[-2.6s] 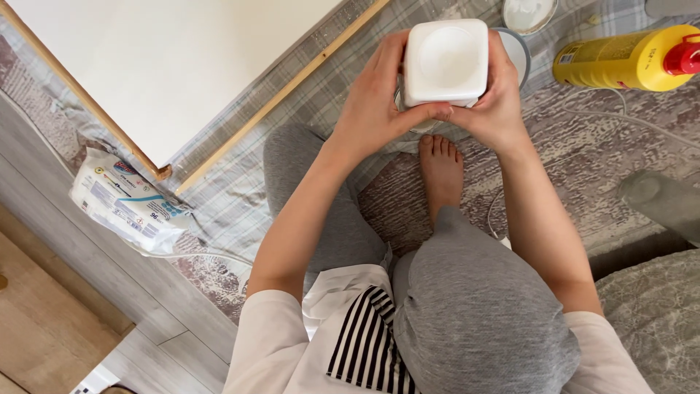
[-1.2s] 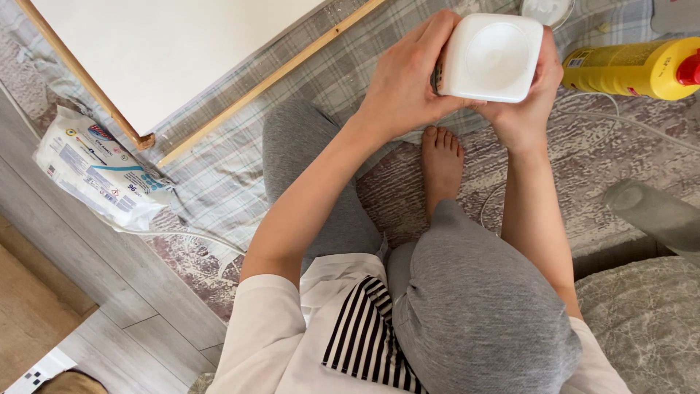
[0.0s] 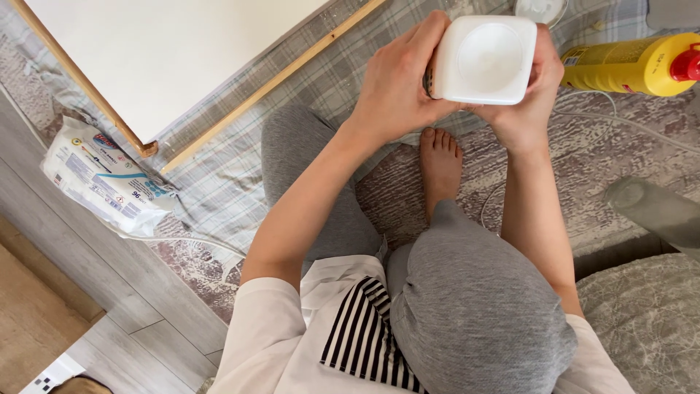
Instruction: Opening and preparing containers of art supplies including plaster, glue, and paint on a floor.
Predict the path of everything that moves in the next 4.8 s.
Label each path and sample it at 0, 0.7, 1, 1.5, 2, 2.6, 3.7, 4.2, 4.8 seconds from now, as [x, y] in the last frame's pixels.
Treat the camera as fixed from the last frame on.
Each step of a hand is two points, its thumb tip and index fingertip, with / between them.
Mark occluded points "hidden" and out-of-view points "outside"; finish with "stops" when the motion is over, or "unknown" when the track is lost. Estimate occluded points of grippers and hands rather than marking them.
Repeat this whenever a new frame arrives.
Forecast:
white square bottle with black flip cap: [478, 62] [468, 61] [441, 60] [397, 65] [447, 80] [430, 71] [385, 90] [367, 83] [357, 77]
left hand: [479, 94]/[453, 29] [473, 106]/[442, 40] [447, 107]/[428, 26] [399, 97]/[380, 40] [455, 122]/[433, 61] [436, 115]/[415, 50] [372, 102]/[360, 80] [358, 105]/[344, 73] [346, 98]/[329, 69]
right hand: [453, 92]/[496, 46] [444, 89]/[482, 48] [428, 105]/[469, 24] [477, 84]/[468, 57] [445, 124]/[468, 60] [442, 120]/[472, 40] [471, 103]/[466, 89] [448, 89]/[440, 70] [442, 74]/[436, 51]

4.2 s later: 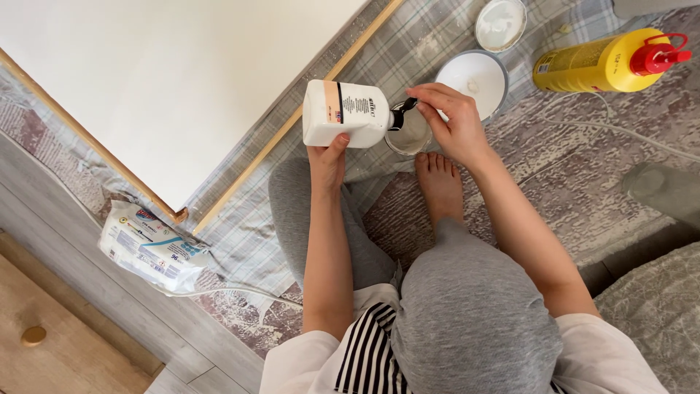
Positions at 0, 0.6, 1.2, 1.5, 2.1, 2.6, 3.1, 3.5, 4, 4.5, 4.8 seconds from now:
white square bottle with black flip cap: [348, 114] [338, 110] [348, 120] [378, 133] [570, 112] outside [581, 4] outside stops
yellow glue bottle with red cap: [604, 63] [604, 63] [604, 63] [604, 63] [604, 63] [604, 63] [604, 63] [604, 63] [647, 94] [443, 139] [315, 126]
left hand: [345, 135]/[328, 107] [333, 130]/[316, 106] [320, 139]/[347, 112] [348, 148]/[384, 125] [449, 154]/[496, 161] [465, 168]/[484, 170] [473, 172]/[487, 172] [476, 172]/[488, 170] [490, 171]/[502, 172] [393, 132]/[440, 113] [288, 128]/[308, 101]
right hand: [420, 105]/[408, 90] [409, 94]/[398, 76] [390, 159]/[396, 124] [391, 159]/[411, 130] [541, 138]/[578, 98] outside [590, 8]/outside [646, 56]/[690, 72] [695, 79]/outside [472, 185]/[513, 190] [368, 162]/[386, 149]

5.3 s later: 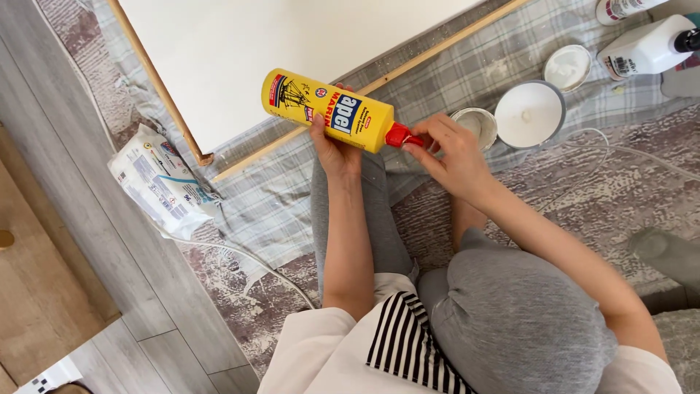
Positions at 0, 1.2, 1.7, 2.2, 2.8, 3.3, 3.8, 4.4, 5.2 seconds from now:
yellow glue bottle with red cap: [330, 111] [326, 108] [323, 108] [324, 105] [484, 83] [516, 92] [518, 92] [540, 92] [565, 91]
left hand: [319, 114]/[322, 89] [325, 115]/[319, 88] [321, 114]/[317, 88] [317, 107]/[320, 87] [525, 146]/[513, 102] [550, 141]/[529, 84] [552, 138]/[528, 79] [558, 135]/[536, 69] [568, 136]/[547, 62]
right hand: [407, 149]/[415, 135] [402, 159]/[415, 159] [399, 152]/[409, 151] [415, 152]/[426, 152] [531, 113]/[533, 117] [537, 116]/[533, 116] [535, 116]/[528, 117] [552, 128]/[553, 96] [521, 124]/[540, 103]

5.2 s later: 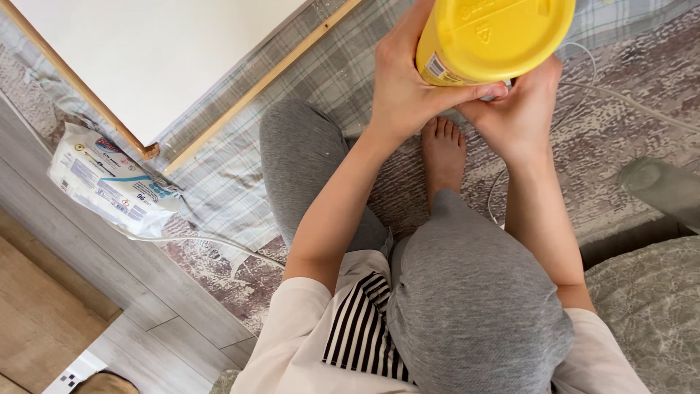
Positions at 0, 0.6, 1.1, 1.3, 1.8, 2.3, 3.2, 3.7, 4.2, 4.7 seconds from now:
yellow glue bottle with red cap: [489, 35] [502, 39] [501, 42] [508, 50] [489, 48] [487, 61] [489, 48] [492, 51] [493, 51] [517, 60]
left hand: [498, 88]/[466, 2] [499, 86]/outside [502, 94]/[469, 6] [497, 111]/[466, 11] [476, 116]/[442, 17] [466, 102]/[443, 37] [475, 95]/[446, 19] [466, 84]/[445, 14] [464, 83]/[443, 7] [481, 90]/[463, 28]
right hand: [453, 79]/[467, 53] [457, 78]/[485, 57] [460, 79]/[494, 42] [451, 94]/[492, 43] [433, 105]/[458, 59] [432, 102]/[462, 59] [428, 90]/[466, 44] [432, 83]/[463, 45] [432, 80]/[462, 44] [447, 93]/[491, 52]

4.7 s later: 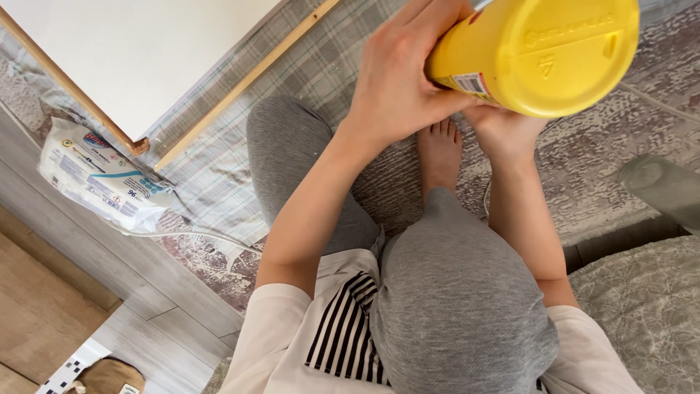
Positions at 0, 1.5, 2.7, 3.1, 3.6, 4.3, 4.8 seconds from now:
yellow glue bottle with red cap: [528, 53] [532, 57] [530, 60] [549, 76] [533, 68] [536, 52] [531, 48]
left hand: [488, 85]/[470, 19] [486, 81]/[470, 4] [485, 95]/[468, 23] [504, 117]/[482, 51] [492, 119]/[477, 35] [502, 120]/[464, 14] [511, 120]/[465, 11]
right hand: [453, 87]/[500, 43] [452, 85]/[497, 42] [452, 91]/[496, 48] [468, 110]/[517, 63] [455, 110]/[480, 75] [450, 101]/[492, 58] [451, 102]/[494, 55]

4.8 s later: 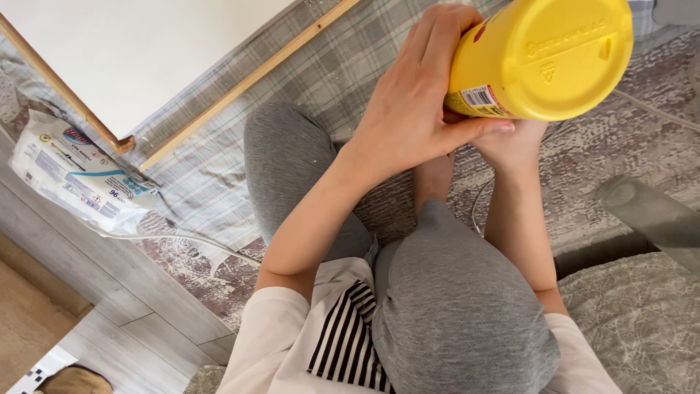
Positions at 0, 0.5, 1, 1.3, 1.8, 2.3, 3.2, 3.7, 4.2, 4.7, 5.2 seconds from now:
yellow glue bottle with red cap: [534, 59] [521, 73] [522, 88] [532, 91] [530, 84] [531, 87] [526, 91] [530, 88] [529, 87] [529, 88] [537, 102]
left hand: [514, 126]/[475, 19] [494, 108]/[465, 54] [507, 109]/[458, 65] [513, 109]/[461, 63] [511, 102]/[465, 55] [514, 100]/[469, 55] [517, 99]/[461, 61] [519, 101]/[468, 56] [521, 100]/[467, 58] [516, 99]/[471, 59] [518, 102]/[468, 64]
right hand: [453, 108]/[496, 65] [443, 103]/[470, 65] [445, 102]/[470, 63] [445, 100]/[470, 61] [464, 136]/[485, 105] [474, 145]/[495, 113] [473, 148]/[496, 114] [472, 147]/[496, 112] [468, 147]/[493, 111] [465, 147]/[491, 109] [461, 147]/[487, 108]

